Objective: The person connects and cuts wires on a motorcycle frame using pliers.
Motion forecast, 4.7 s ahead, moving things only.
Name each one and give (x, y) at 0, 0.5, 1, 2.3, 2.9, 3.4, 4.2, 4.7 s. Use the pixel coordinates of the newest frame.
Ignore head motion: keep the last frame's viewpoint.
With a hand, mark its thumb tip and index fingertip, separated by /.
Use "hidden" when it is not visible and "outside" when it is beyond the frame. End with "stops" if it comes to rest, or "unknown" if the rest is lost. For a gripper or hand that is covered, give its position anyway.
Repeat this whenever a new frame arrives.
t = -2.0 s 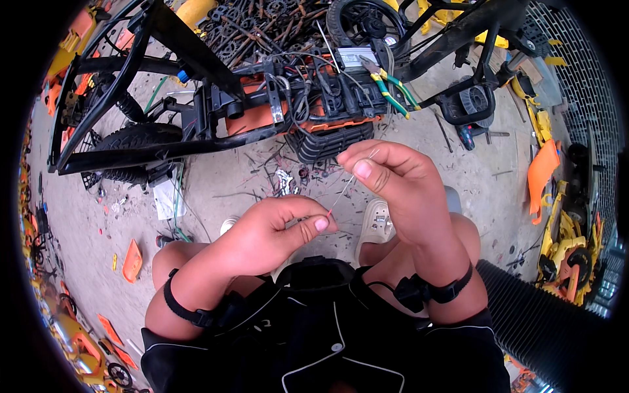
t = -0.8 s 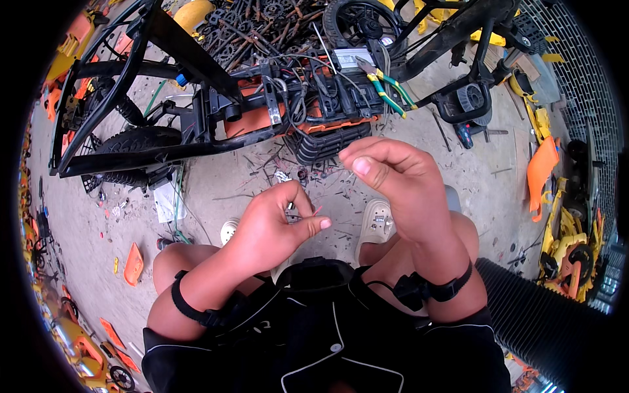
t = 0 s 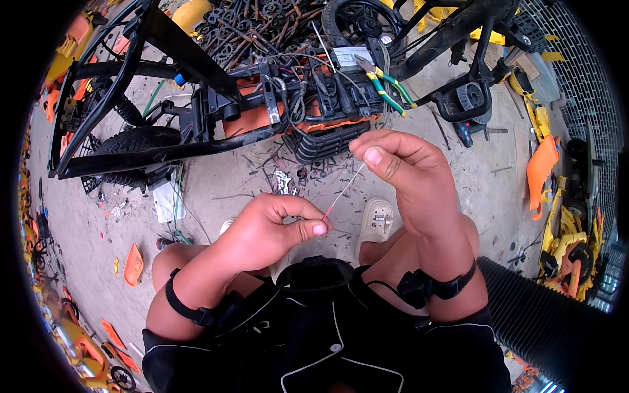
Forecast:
thin red wire with stripped silver end: (332, 205) (331, 209) (330, 210) (329, 197) (319, 184) (313, 184) (316, 194) (312, 185)
left hand: (326, 229)/(327, 228) (327, 237)/(315, 231) (328, 234)/(305, 229) (321, 209)/(334, 214) (309, 195)/(317, 198) (305, 190)/(319, 199) (304, 196)/(326, 210) (306, 200)/(299, 194)

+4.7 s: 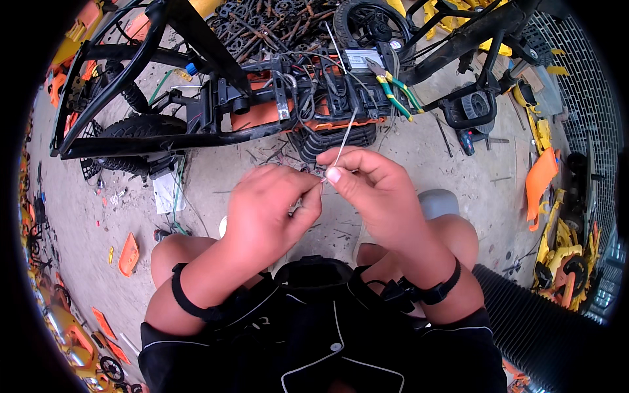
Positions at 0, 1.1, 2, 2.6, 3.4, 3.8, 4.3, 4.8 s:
thin red wire with stripped silver end: (324, 180) (322, 175) (323, 185) (335, 192) (331, 191) (332, 197) (331, 175) (334, 199)
left hand: (317, 195)/(311, 188) (310, 188)/(313, 177) (315, 208)/(308, 197) (323, 195)/(341, 213) (322, 194)/(335, 203) (324, 209)/(327, 214) (325, 196)/(322, 193) (323, 215)/(340, 222)
right hand: (333, 174)/(326, 173) (329, 174)/(321, 178) (335, 178)/(331, 177) (349, 176)/(342, 180) (350, 169)/(343, 173) (347, 180)/(339, 186) (345, 162)/(339, 166) (350, 182)/(344, 181)

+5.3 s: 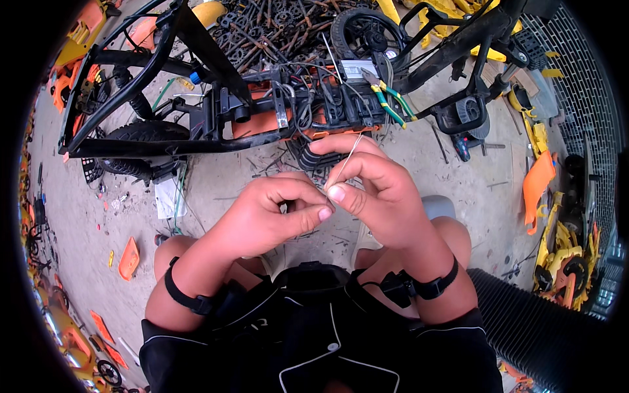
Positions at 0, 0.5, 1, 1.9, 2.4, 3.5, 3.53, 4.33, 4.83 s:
thin red wire with stripped silver end: (327, 195) (324, 195) (331, 194) (327, 199) (323, 195) (323, 207) stops
left hand: (324, 217)/(326, 209) (321, 211)/(331, 211) (324, 212)/(332, 211) (322, 214)/(329, 218) (321, 219)/(313, 214) (324, 227)/(330, 225) (324, 227)/(331, 225) (325, 229)/(332, 228) (325, 216)/(331, 218)
right hand: (332, 192)/(334, 188) (338, 182)/(338, 180) (346, 179)/(341, 177) (345, 169)/(341, 173) (339, 172)/(336, 174) (339, 177)/(330, 184) (339, 177)/(331, 183) (341, 181)/(339, 184) (340, 183)/(338, 181)

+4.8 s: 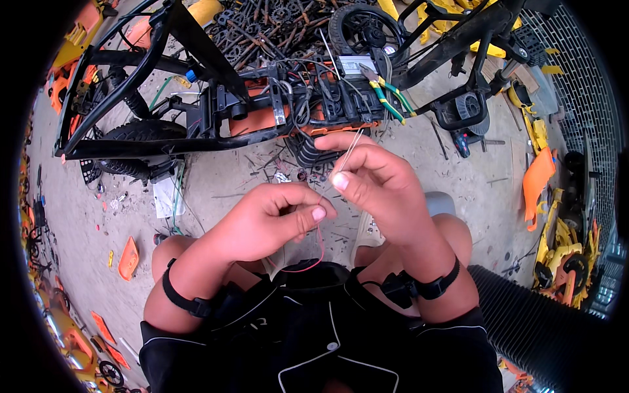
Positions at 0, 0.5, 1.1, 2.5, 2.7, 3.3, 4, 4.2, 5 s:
thin red wire with stripped silver end: (321, 203) (318, 212) (324, 186) (323, 185) (326, 185) (328, 203) (331, 193) (330, 195) (325, 186)
left hand: (323, 214)/(330, 217) (322, 227)/(323, 230) (308, 206)/(309, 203) (306, 207)/(304, 204) (318, 208)/(313, 205) (322, 221)/(330, 217) (326, 204)/(338, 206) (323, 209)/(337, 211) (324, 207)/(320, 204)
right hand: (338, 181)/(336, 179) (344, 176)/(343, 179) (341, 162)/(340, 165) (345, 161)/(344, 165) (352, 154)/(350, 160) (353, 161)/(350, 164) (360, 153)/(357, 157) (359, 154)/(356, 158) (358, 150)/(353, 154)

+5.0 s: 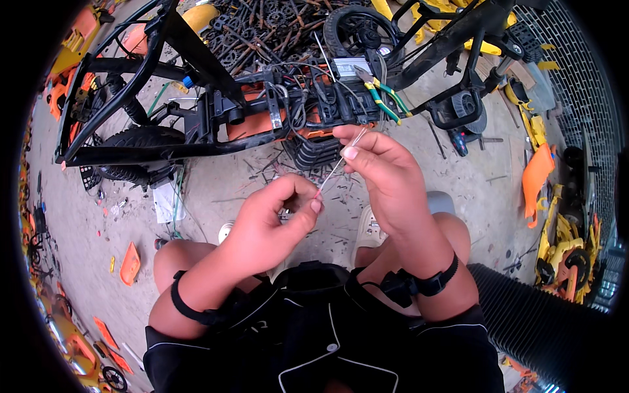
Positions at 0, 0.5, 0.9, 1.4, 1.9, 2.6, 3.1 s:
thin red wire with stripped silver end: (321, 188) (321, 213) (325, 222) (320, 181) (325, 191) (323, 185) (323, 185)
left hand: (321, 208)/(317, 205) (318, 226)/(332, 232) (320, 244)/(325, 244) (306, 202)/(298, 203) (320, 201)/(336, 206) (321, 210)/(317, 206) (318, 205)/(303, 205)
right hand: (352, 151)/(348, 155) (346, 162)/(345, 166) (344, 172)/(340, 176) (347, 161)/(348, 166) (340, 172)/(341, 173) (338, 177)/(338, 175) (337, 174)/(341, 171)

